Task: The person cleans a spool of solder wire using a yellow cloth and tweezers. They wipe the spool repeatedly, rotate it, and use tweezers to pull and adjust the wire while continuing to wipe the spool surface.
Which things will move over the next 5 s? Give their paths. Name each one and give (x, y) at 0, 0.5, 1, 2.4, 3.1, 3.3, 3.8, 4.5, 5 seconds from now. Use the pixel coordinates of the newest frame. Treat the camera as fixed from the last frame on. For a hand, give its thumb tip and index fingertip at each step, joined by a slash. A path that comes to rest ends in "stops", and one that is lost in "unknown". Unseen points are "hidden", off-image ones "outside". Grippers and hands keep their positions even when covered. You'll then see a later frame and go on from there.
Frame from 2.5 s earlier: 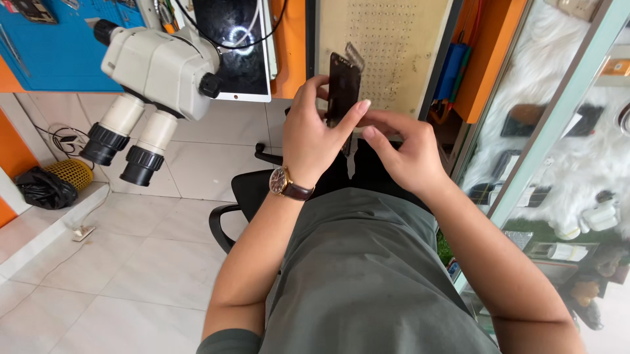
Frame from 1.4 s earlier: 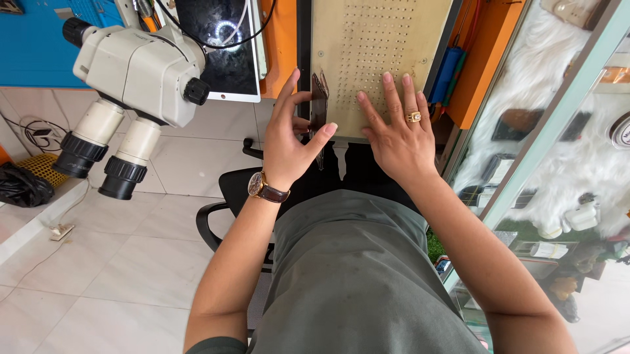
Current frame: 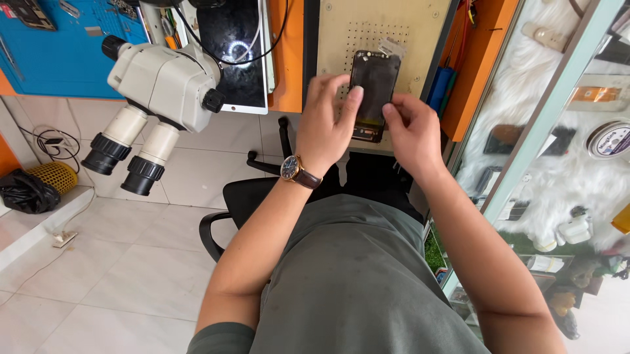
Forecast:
black phone screen assembly: (372, 95) (371, 82) (371, 83) (380, 85) stops
clear spool of wire: (610, 141) (610, 141) (610, 141) (610, 141) (610, 141) (610, 141) (610, 141) (503, 234) (350, 212)
yellow cloth: (622, 220) (622, 220) (622, 220) (622, 220) (622, 220) (622, 220) (622, 220) (565, 146) (401, 255)
left hand: (358, 91)/(351, 79) (326, 91)/(331, 71) (323, 91)/(335, 69) (374, 118)/(386, 79) (372, 121)/(384, 78) (373, 120)/(384, 76) (527, 148)/(546, 119) (523, 254)/(518, 228) (367, 214)/(362, 214)
right hand: (390, 106)/(383, 102) (389, 91)/(389, 85) (389, 94)/(388, 100) (381, 153)/(384, 141) (389, 152)/(390, 137) (392, 176)/(387, 160) outside (619, 157)/(571, 153) (477, 279)/(374, 199)

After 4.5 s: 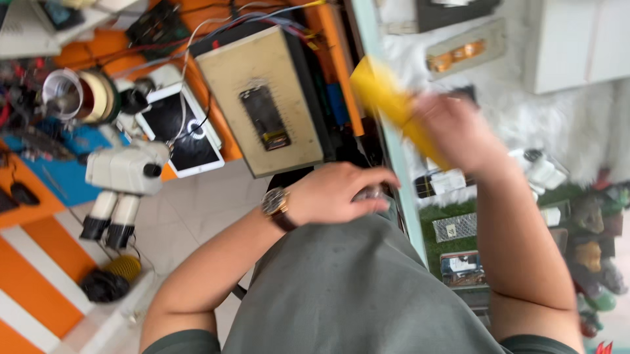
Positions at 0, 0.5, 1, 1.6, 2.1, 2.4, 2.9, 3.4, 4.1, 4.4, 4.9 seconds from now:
clear spool of wire: (371, 196) (236, 215) (269, 150) (272, 138) (250, 148) (239, 151) (236, 147) (246, 150) (238, 148) (238, 144) (263, 153)
yellow cloth: (399, 108) (285, 237) (347, 124) (338, 95) (333, 115) (329, 127) (319, 127) (321, 143) (323, 151) (334, 139) (377, 166)
left hand: (388, 207)/(397, 187) (247, 213)/(256, 215) (262, 159)/(268, 157) (266, 141)/(272, 141) (235, 148)/(252, 149) (224, 152)/(236, 150) (224, 152)/(233, 150) (239, 155)/(241, 150) (227, 151)/(238, 148) (227, 149)/(232, 142) (257, 158)/(260, 154)
right hand: (424, 102)/(405, 111) (298, 233)/(276, 201) (329, 155)/(332, 157) (330, 93)/(331, 103) (324, 105)/(330, 113) (320, 117)/(326, 124) (298, 137)/(303, 141) (315, 134)/(319, 141) (338, 128)/(334, 132) (325, 129)/(333, 129) (341, 140)/(353, 139)

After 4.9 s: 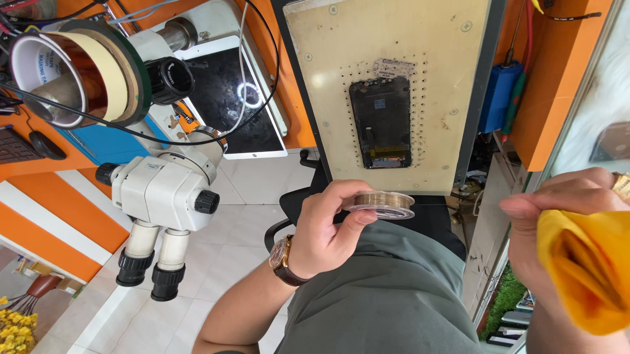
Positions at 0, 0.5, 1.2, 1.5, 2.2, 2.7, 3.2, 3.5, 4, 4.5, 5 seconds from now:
clear spool of wire: (380, 205) (317, 188) (432, 333) outside outside hidden hidden hidden hidden hidden hidden
yellow cloth: (589, 265) (613, 234) outside outside hidden outside hidden hidden outside hidden hidden
left hand: (370, 212)/(369, 196) (306, 194)/(310, 171) (423, 339)/(440, 313) outside outside unknown
right hand: (504, 184)/(541, 199) outside/(627, 219) outside/(465, 300) outside unknown

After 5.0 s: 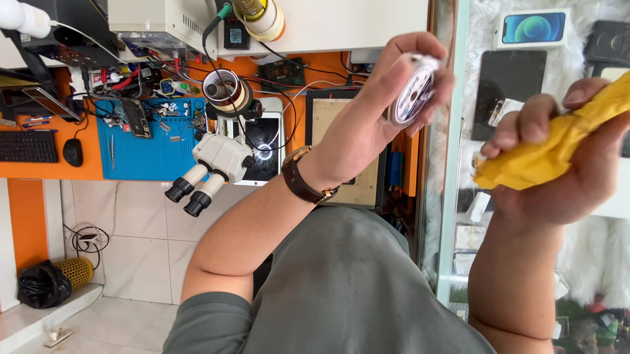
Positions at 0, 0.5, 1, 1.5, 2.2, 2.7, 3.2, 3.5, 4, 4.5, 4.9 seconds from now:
clear spool of wire: (413, 90) (428, 112) (466, 142) (559, 150) (470, 180) (416, 98) (457, 95) (471, 120) (571, 124) (534, 157) (521, 159)
yellow cloth: (556, 143) (562, 143) (608, 170) outside outside (618, 181) (626, 156) (594, 151) outside outside outside
left hand: (405, 68)/(440, 65) (422, 103)/(452, 47) (473, 163)/(463, 64) (479, 189)/(497, 170) (434, 190)/(452, 156) (390, 113)/(387, 102) (429, 110)/(410, 111) (462, 160)/(431, 135) (470, 166)/(483, 82) (477, 185)/(515, 126) (453, 180)/(486, 153)
right hand: (624, 118)/(569, 108) (621, 136)/(568, 107) (488, 145)/(504, 121) (511, 150)/(527, 125) (562, 206)/(538, 167) outside (590, 161)/(566, 137) (491, 129)/(506, 109) (549, 142)/(522, 122) (509, 161)/(496, 162) (547, 166)/(502, 202)

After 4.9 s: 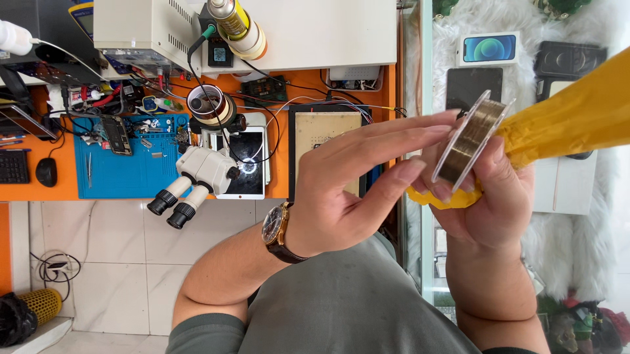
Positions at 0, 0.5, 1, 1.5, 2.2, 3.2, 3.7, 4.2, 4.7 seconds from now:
clear spool of wire: (471, 142) (435, 187) (400, 172) (356, 171) (343, 181) (377, 190) (374, 205) (376, 215) (375, 218)
yellow cloth: (556, 123) (560, 232) (531, 256) (519, 208) (518, 242) (512, 272) (540, 266) (531, 271) (514, 288)
left hand: (417, 162)/(440, 135) (395, 188)/(416, 172) (368, 167)/(389, 159) (347, 171)/(335, 153) (333, 168)/(338, 159) (363, 198)/(364, 200) (354, 218)/(359, 226) (344, 215)/(348, 222) (337, 218)/(344, 224)
right hand: (492, 146)/(462, 185) (447, 178)/(457, 160) (408, 182)/(434, 160) (396, 169)/(399, 156) (390, 190)/(391, 173) (403, 201)/(418, 190) (446, 218)/(447, 206) (423, 223)/(432, 212) (414, 237)/(453, 242)

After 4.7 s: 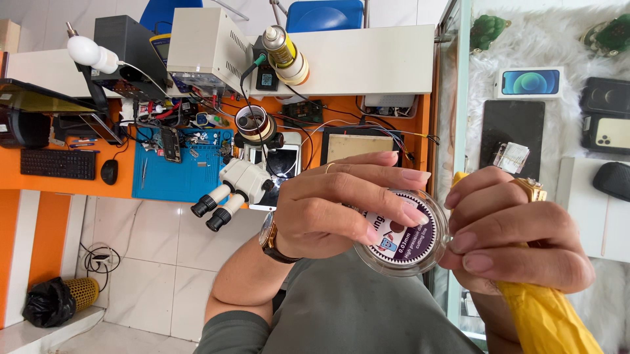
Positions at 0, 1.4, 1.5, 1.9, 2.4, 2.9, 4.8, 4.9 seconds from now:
clear spool of wire: (402, 230) (401, 244) (400, 245) (405, 247) (362, 249) (201, 295) (160, 247) (145, 242)
yellow cloth: (539, 313) (516, 328) (518, 329) (538, 333) (493, 351) outside (303, 251) (277, 241)
left hand: (366, 225)/(372, 232) (374, 242)/(381, 251) (373, 245)/(381, 252) (386, 236)/(374, 236) (350, 255)/(330, 227) (176, 300)/(148, 307) (151, 247)/(147, 241) (146, 242)/(142, 237)
right hand: (439, 255)/(478, 262) (458, 279)/(471, 282) (461, 282)/(470, 286) (436, 265)/(485, 275) (394, 275)/(431, 275) (248, 283)/(257, 261) (297, 240)/(314, 247) (280, 238)/(291, 236)

